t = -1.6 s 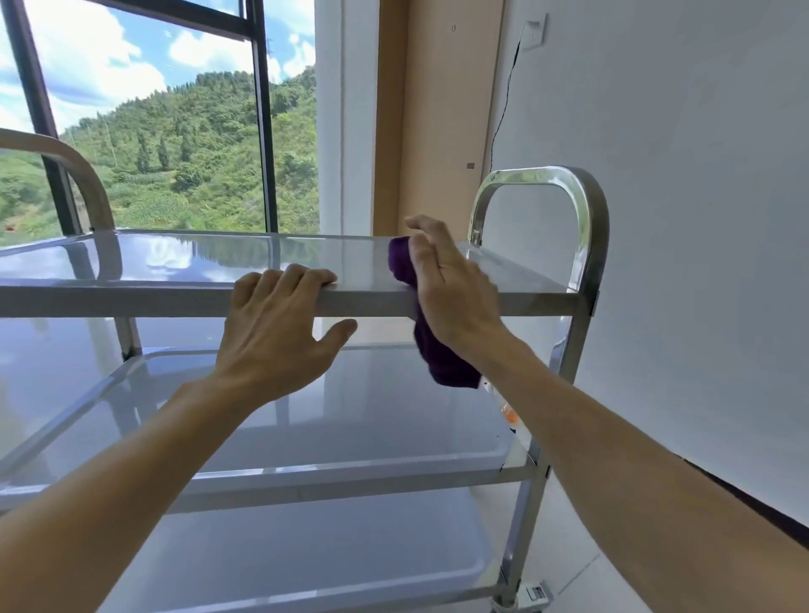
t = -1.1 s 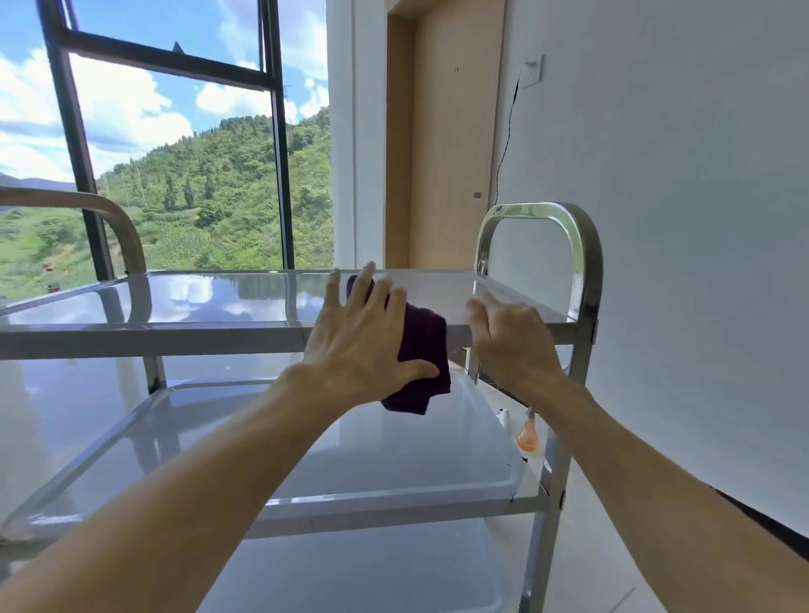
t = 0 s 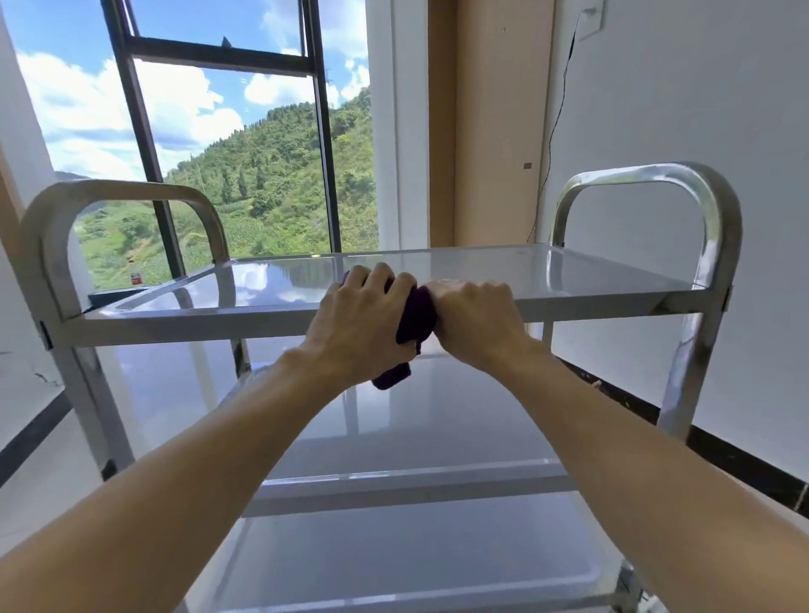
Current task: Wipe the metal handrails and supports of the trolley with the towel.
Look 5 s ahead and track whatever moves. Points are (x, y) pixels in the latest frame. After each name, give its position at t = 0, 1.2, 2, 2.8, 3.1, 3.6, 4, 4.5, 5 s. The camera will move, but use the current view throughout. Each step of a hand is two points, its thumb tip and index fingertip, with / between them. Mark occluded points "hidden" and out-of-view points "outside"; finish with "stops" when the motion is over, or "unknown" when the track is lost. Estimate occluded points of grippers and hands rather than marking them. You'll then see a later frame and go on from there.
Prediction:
purple towel: (407, 329) (243, 342) (213, 345) (273, 576) outside outside outside outside outside
three-tier steel trolley: (386, 411) (386, 411) (386, 411) (386, 411) (386, 411) (386, 411) (386, 411) (263, 600) (226, 601)
left hand: (418, 338)/(409, 284) (246, 361)/(239, 303) (221, 366)/(214, 307) (295, 557)/(298, 528) (297, 601)/(294, 580) (290, 598)/(308, 579) (297, 606)/(305, 593) outside outside
right hand: (433, 300)/(432, 300) (328, 324)/(329, 301) (334, 345)/(320, 298) (348, 519)/(334, 516) (375, 585)/(365, 583) outside/(313, 585) (304, 607)/(313, 597) outside (265, 612)/(279, 584)

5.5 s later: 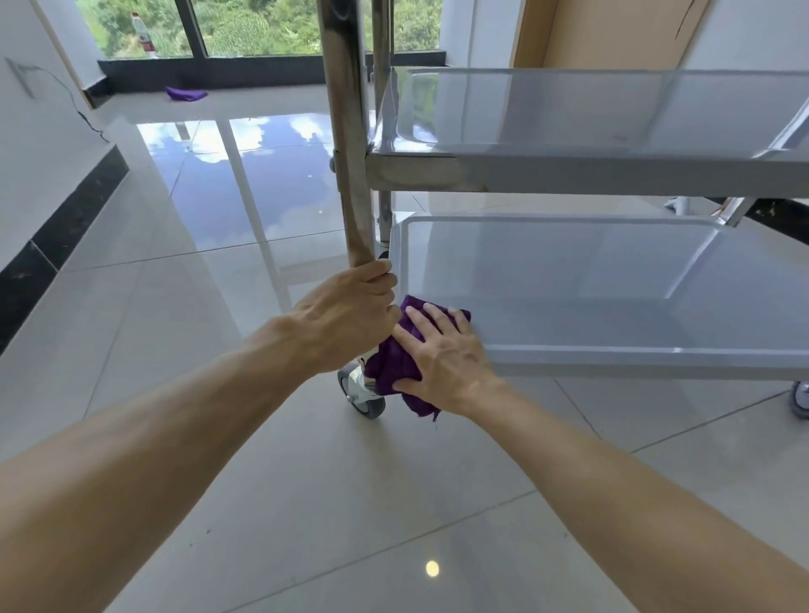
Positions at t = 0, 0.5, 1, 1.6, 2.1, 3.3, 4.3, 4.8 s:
purple towel: (407, 355) (461, 355) (541, 365) (568, 370) (610, 391) (665, 398) (728, 420) outside
three-tier steel trolley: (588, 145) (580, 149) (592, 146) (582, 149) (583, 158) (591, 159) (567, 156) (679, 150)
left hand: (370, 311)/(375, 312) (347, 313)/(356, 321) (363, 326)/(341, 321) (482, 380)/(480, 342) (444, 377)/(469, 337) (516, 396)/(527, 351) (486, 365)/(497, 351) outside
right hand: (391, 382)/(388, 319) (454, 384)/(441, 323) (550, 393)/(521, 331) (571, 394)/(546, 337) (613, 422)/(592, 345) (660, 426)/(643, 354) (742, 446)/(704, 372) outside

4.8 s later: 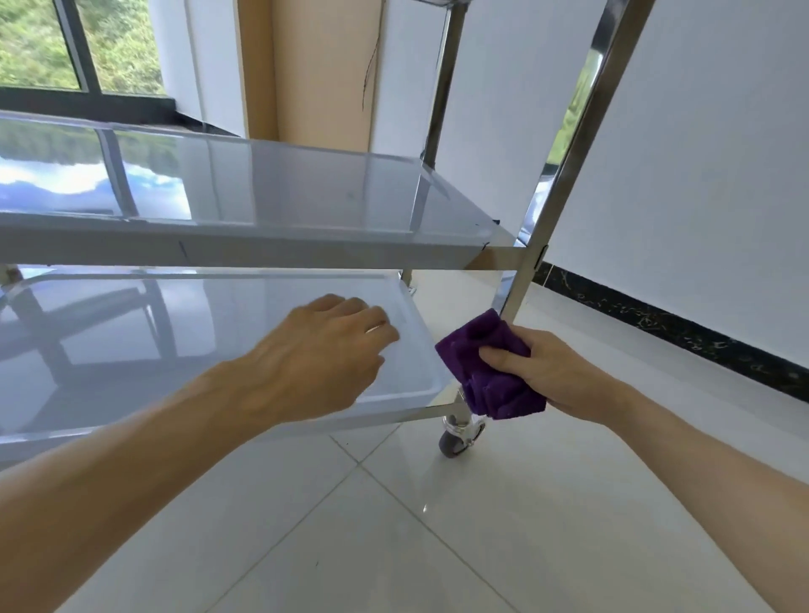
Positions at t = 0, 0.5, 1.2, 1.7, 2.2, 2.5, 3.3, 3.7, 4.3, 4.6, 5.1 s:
purple towel: (490, 368) (604, 238) (460, 383) (485, 306) (476, 385) (388, 162) outside outside outside outside (703, 1)
three-tier steel trolley: (240, 215) (240, 215) (252, 206) (261, 207) (219, 190) (219, 190) (159, 57) outside outside (488, 14) (591, 45)
left hand: (381, 355)/(394, 330) (388, 273)/(395, 202) (357, 269)/(377, 226) (352, 267)/(374, 220) (357, 235)/(376, 196) (216, 55)/(252, 20) outside outside outside outside outside
right hand: (478, 352)/(470, 347) (626, 207)/(609, 203) (453, 374)/(477, 355) (474, 295)/(504, 272) (452, 381)/(453, 367) (373, 133)/(370, 83) outside outside outside outside outside/(701, 7)

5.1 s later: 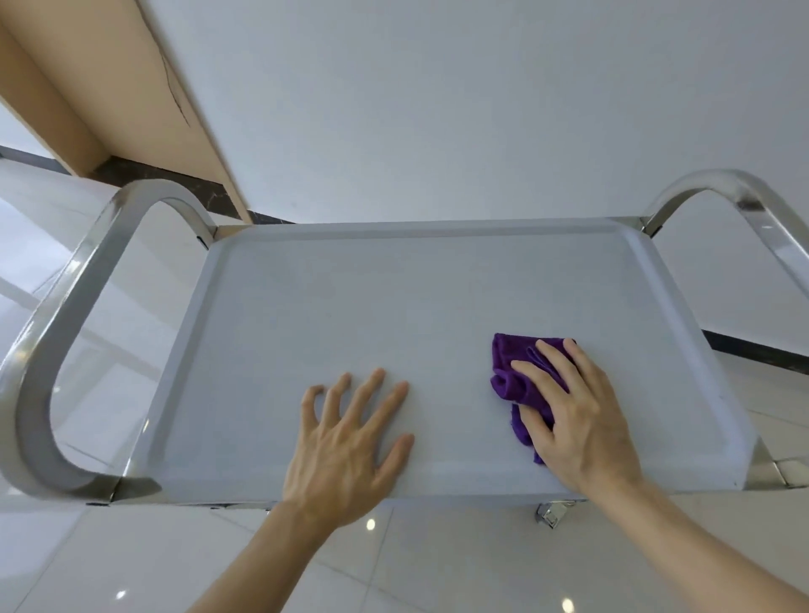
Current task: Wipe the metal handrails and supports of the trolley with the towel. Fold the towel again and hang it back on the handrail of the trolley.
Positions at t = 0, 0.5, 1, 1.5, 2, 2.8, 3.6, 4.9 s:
purple towel: (523, 378) (592, 285) (602, 228) (603, 201) (603, 201) (594, 88) (521, 3) outside
three-tier steel trolley: (436, 354) (513, 268) (527, 220) (534, 196) (529, 194) (545, 197) stops
left hand: (403, 438)/(396, 393) (491, 304)/(485, 276) (509, 237)/(507, 216) (512, 205)/(512, 187) (514, 200)/(512, 186) (578, 43)/(593, 82) outside outside
right hand: (527, 403)/(524, 364) (597, 298)/(597, 274) (605, 238)/(608, 220) (605, 209)/(609, 195) (603, 209)/(607, 194) (598, 88)/(607, 28) (616, 36)/(616, 29) outside

